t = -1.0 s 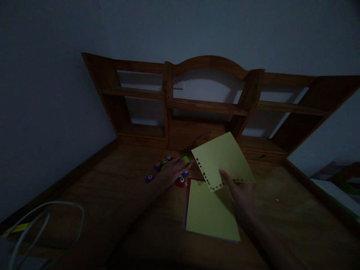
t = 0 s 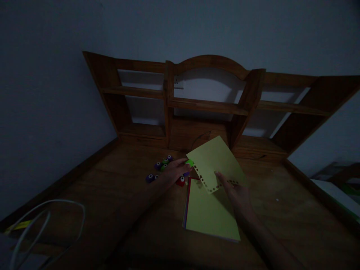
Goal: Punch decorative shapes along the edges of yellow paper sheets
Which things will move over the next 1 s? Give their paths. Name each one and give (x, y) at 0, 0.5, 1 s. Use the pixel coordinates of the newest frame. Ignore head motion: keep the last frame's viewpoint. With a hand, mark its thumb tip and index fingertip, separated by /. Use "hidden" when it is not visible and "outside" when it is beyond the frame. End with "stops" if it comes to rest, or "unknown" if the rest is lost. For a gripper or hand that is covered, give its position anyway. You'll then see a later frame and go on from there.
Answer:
right hand: (220, 174)/(219, 175) (219, 175)/(219, 168) (218, 176)/(220, 166)

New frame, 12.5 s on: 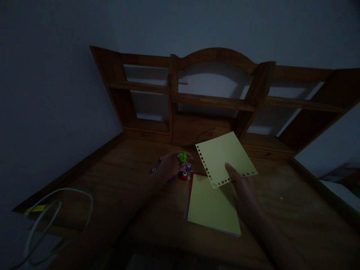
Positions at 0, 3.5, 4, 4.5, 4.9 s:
yellow paper sheet with punched edges: (225, 158) (227, 159) (227, 159) (218, 164) (210, 170)
green craft punch: (182, 157) (177, 182) stops
purple craft punch: (153, 171) (147, 172) (151, 158) (174, 155) (182, 165)
left hand: (182, 152)/(190, 156) (159, 175)/(154, 170) (158, 161)/(154, 159) (182, 145)/(180, 154) (195, 166)/(195, 168)
right hand: (232, 166)/(232, 158) (236, 169)/(233, 159) (234, 168)/(233, 159) (230, 167)/(227, 160) (224, 168)/(215, 169)

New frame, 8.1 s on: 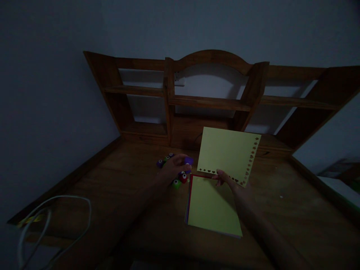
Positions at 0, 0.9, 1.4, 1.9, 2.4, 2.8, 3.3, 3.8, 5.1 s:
yellow paper sheet with punched edges: (228, 154) (225, 156) (222, 158) (220, 158) (219, 158) stops
purple craft punch: (188, 161) (191, 166) (192, 169) (192, 171) (191, 170) (193, 171) (194, 173) (194, 173) hidden
left hand: (191, 167)/(189, 159) (193, 172)/(194, 163) (194, 176)/(193, 167) (195, 178)/(194, 169) (195, 175)/(195, 170) (196, 174)/(195, 172) (198, 176)/(197, 173) (198, 177)/(198, 173) unknown
right hand: (221, 171)/(219, 180) (220, 172)/(220, 183) (217, 174)/(217, 184) (216, 174)/(217, 185) (216, 174)/(218, 187) (215, 176)/(215, 187) (213, 175)/(210, 177) stops

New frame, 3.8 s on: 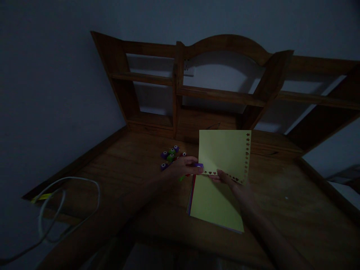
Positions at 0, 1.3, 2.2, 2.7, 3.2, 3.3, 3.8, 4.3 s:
yellow paper sheet with punched edges: (224, 154) (225, 155) (225, 153) (231, 156) (232, 158) (232, 158) (237, 164) (237, 161)
right hand: (220, 170)/(216, 171) (218, 171)/(215, 173) (218, 171)/(215, 180) (220, 171)/(216, 177) (217, 172)/(214, 178) (217, 172)/(214, 178) (222, 169)/(219, 181) (223, 168)/(220, 181)

